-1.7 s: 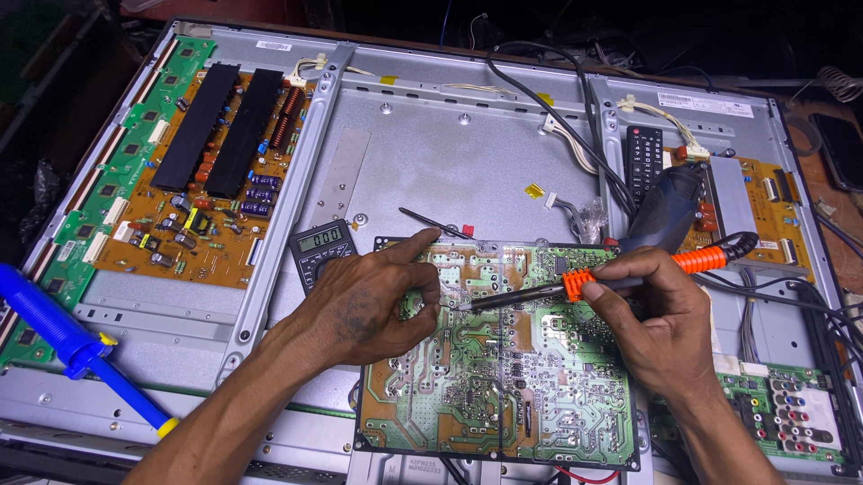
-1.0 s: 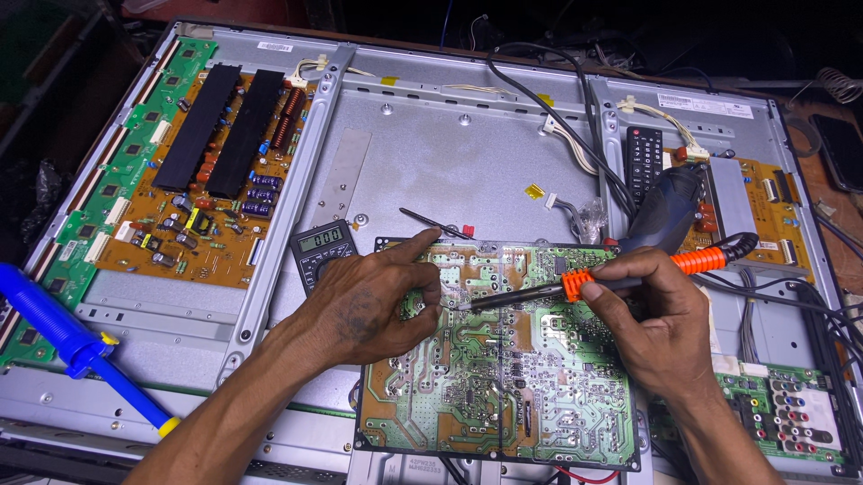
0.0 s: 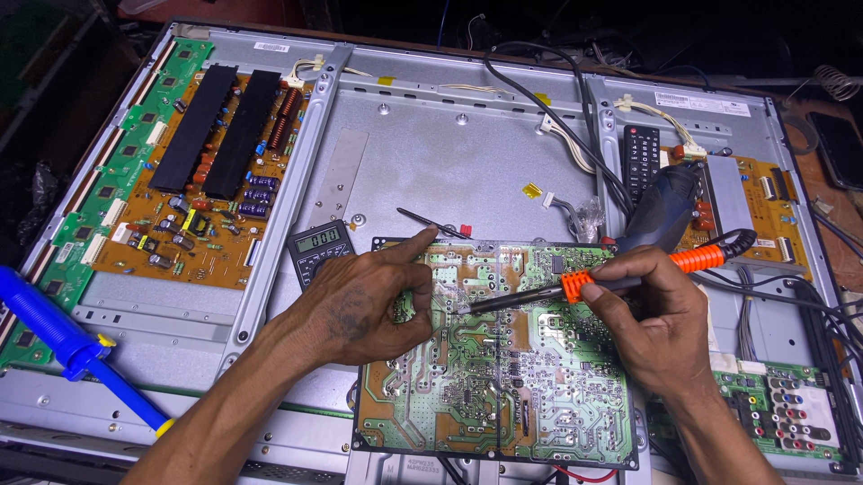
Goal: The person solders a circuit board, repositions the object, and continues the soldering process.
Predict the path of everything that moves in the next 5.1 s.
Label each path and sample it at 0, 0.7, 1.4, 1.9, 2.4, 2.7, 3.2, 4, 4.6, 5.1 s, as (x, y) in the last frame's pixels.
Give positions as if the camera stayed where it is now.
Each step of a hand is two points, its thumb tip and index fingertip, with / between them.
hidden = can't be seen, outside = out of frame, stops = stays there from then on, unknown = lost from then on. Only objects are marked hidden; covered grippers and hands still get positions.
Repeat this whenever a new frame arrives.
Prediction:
small blue spool of solder wire: hidden hidden hidden hidden hidden hidden (393, 286) (393, 306) (397, 310) (402, 312)
left hand: (416, 328)/(414, 317) (419, 327)/(416, 319) (422, 325)/(419, 319) (427, 325)/(422, 320) (426, 324)/(423, 319) (424, 323)/(422, 316) (421, 286)/(417, 289) (417, 318)/(422, 317) (411, 321)/(417, 326) (418, 325)/(422, 328)

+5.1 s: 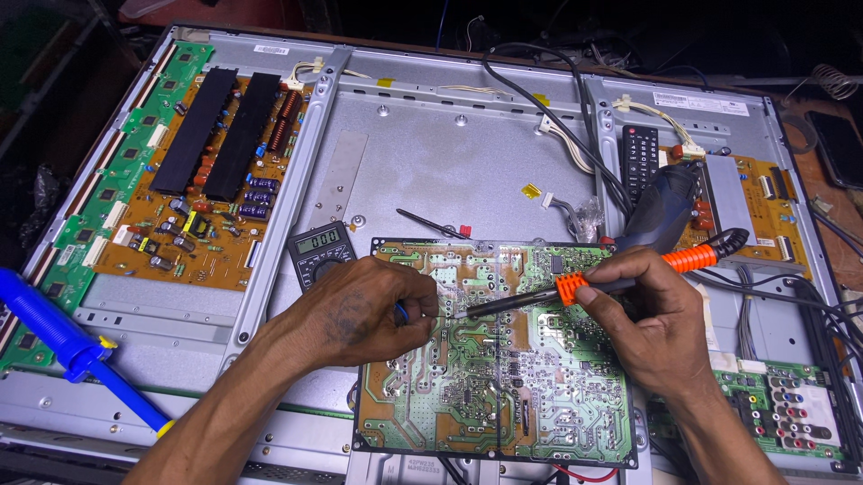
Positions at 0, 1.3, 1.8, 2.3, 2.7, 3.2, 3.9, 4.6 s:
small blue spool of solder wire: (402, 313) (403, 312) (404, 313) (403, 314) (407, 318) (413, 320) (398, 302) (392, 293)
left hand: (418, 325)/(423, 328) (419, 325)/(425, 327) (421, 325)/(430, 327) (428, 324)/(428, 326) (429, 322)/(430, 328) (433, 324)/(428, 330) (421, 311)/(422, 296) (416, 294)/(422, 294)

